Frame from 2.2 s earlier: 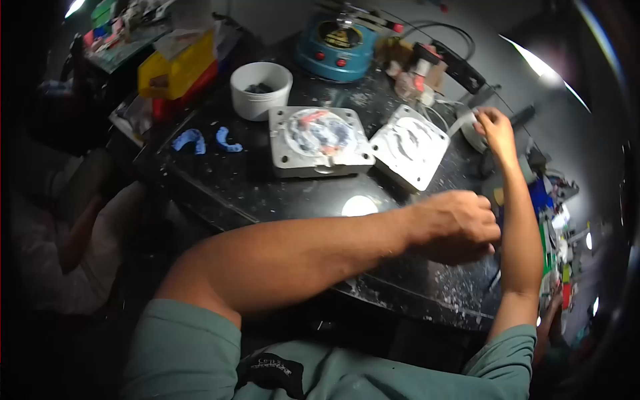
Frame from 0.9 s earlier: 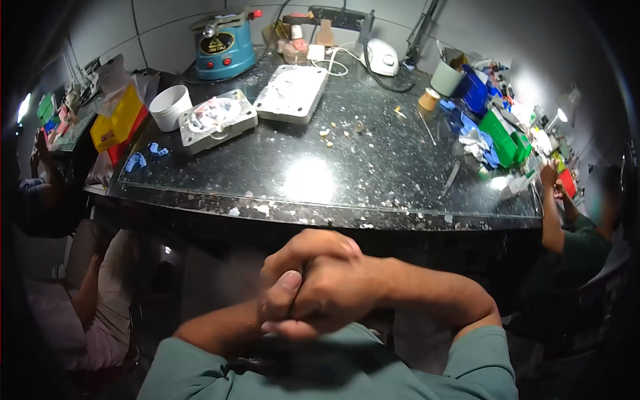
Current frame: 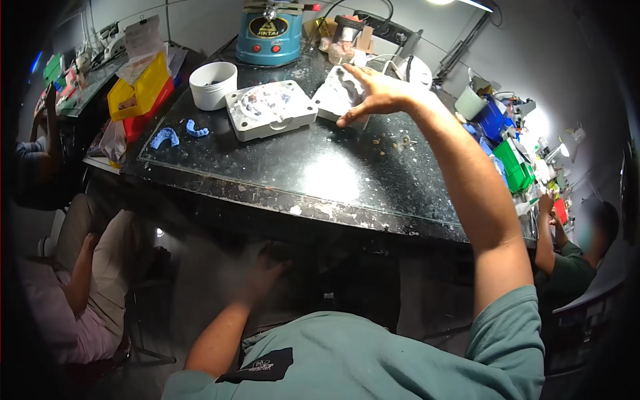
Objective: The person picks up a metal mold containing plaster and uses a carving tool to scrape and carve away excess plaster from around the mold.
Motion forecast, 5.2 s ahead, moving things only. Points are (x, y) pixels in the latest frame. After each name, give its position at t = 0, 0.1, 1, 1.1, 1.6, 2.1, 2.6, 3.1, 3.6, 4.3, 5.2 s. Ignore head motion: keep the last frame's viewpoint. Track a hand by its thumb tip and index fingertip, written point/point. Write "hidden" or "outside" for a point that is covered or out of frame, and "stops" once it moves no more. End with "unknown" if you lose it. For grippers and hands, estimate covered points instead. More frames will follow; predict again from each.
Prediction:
metal mold half with white plaster: (340, 95) (339, 95) (456, 194) (453, 204) (435, 194) (443, 193) (443, 193) (432, 198) stops
thin metal carving tool: (468, 153) (468, 153) (468, 153) (468, 153) (468, 153) (468, 153) (450, 148) (488, 192) (471, 249) (469, 253) (475, 251)
left hand: (282, 268)/(288, 255) (278, 264)/(286, 255) (332, 290)/(347, 274) (373, 266)/(389, 243) (386, 170)/(396, 149) (278, 292)/(267, 266) (417, 245)/(419, 195) (406, 236)/(416, 157) (399, 234)/(414, 161) (396, 234)/(417, 164) (399, 237)/(422, 164)
right hand: (344, 124)/(350, 65) (341, 126)/(344, 64) (448, 233)/(463, 151) (441, 242)/(461, 164) (412, 214)/(450, 163) (418, 206)/(449, 156) (446, 146)/(457, 146) (496, 188)/(487, 187) (471, 250)/(473, 239) (461, 242)/(466, 235) (471, 247)/(469, 241)

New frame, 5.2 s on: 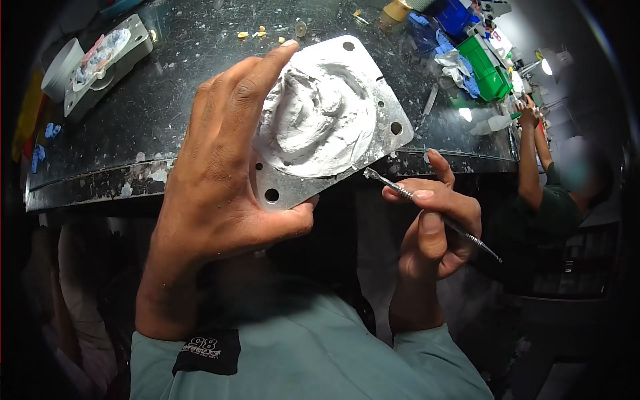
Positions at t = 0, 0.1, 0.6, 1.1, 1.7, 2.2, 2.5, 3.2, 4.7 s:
metal mold half with white plaster: (320, 120) (320, 120) (317, 119) (318, 121) (312, 124) (303, 123) stops
thin metal carving tool: (433, 211) (424, 215) (408, 231) (421, 205) (454, 182) (437, 106) (407, 125) (373, 149) (402, 116)
left hand: (282, 194)/(292, 53) (283, 193)/(294, 53) (282, 193)/(295, 55) (287, 199)/(300, 57) (300, 207)/(285, 49) (306, 199)/(264, 58) (305, 200)/(265, 60) (306, 201)/(268, 63) (311, 202)/(268, 65)
right hand: (424, 211)/(419, 198) (401, 208)/(408, 197) (381, 218)/(389, 206) (405, 208)/(402, 186) (412, 170)/(409, 148) (369, 93)/(374, 83) (359, 115)/(371, 102) (336, 137)/(355, 121) (399, 114)/(391, 102)

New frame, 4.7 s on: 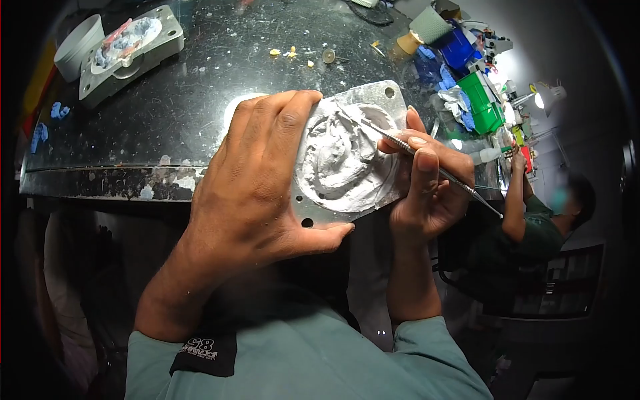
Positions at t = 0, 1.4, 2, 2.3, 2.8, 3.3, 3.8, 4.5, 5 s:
thin metal carving tool: (424, 157) (442, 156) (442, 143) (451, 127) (447, 142) stops
right hand: (426, 158)/(418, 145) (423, 141)/(418, 132) (406, 128)/(403, 120) (414, 117)/(405, 114) (422, 129)/(412, 121) (425, 132)/(416, 122) (414, 123)/(404, 115) (429, 133)/(418, 122) (412, 125)/(407, 114)

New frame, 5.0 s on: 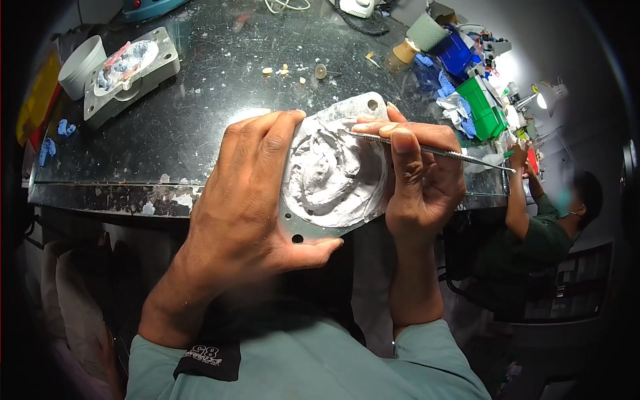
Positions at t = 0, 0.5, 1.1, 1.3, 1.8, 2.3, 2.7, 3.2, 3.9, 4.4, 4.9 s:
metal mold half with white plaster: (333, 170) (334, 174) (333, 173) (333, 173) (335, 176) (337, 177) (339, 179) (342, 179) (340, 180) stops
thin metal carving tool: (430, 150) (430, 147) (428, 148) (425, 128) (436, 137) (427, 136) (416, 197) (411, 197) (414, 194) (407, 201) (410, 190)
left hand: (323, 237)/(304, 113) (326, 236)/(303, 115) (327, 238)/(304, 116) (326, 238)/(305, 117) (325, 237)/(307, 115) (325, 240)/(310, 118) (321, 246)/(318, 117) (322, 246)/(321, 120) (317, 243)/(320, 119) (317, 244)/(318, 118) (319, 240)/(313, 119)
right hand: (394, 140)/(389, 129) (399, 140)/(385, 131) (383, 138)/(381, 127) (379, 123)/(381, 117) (396, 126)/(393, 121) (408, 133)/(398, 121) (390, 190)/(395, 173) (382, 182)/(387, 170) (382, 178)/(384, 166) (370, 176)/(371, 163) (381, 175)/(373, 159)

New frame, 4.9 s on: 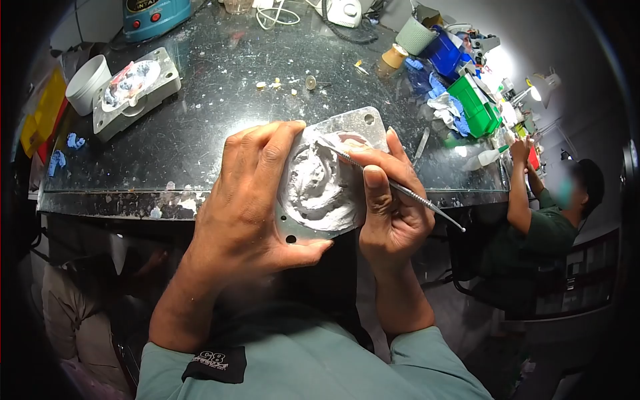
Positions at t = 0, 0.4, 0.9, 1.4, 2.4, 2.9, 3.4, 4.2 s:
thin metal carving tool: (391, 183) (388, 181) (387, 183) (423, 104) (405, 112) (383, 91) (371, 75) (379, 96)
right hand: (362, 171)/(354, 157) (346, 167)/(341, 151) (337, 165)/(334, 148) (393, 100)/(377, 93) (368, 115)/(354, 115) (345, 108)/(340, 110) (325, 107)/(328, 103) (331, 119)/(329, 121)

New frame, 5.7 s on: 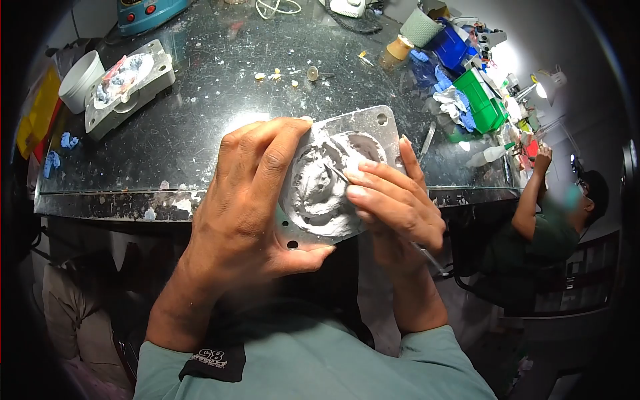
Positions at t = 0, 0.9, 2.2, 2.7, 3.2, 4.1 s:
thin metal carving tool: (388, 220) (402, 203) (410, 167) (408, 186) (408, 180) (444, 166)
right hand: (350, 205)/(348, 190) (366, 187)/(361, 169) (357, 162)/(352, 146) (363, 169)/(352, 155) (354, 168)/(346, 153) (440, 157)/(413, 126)

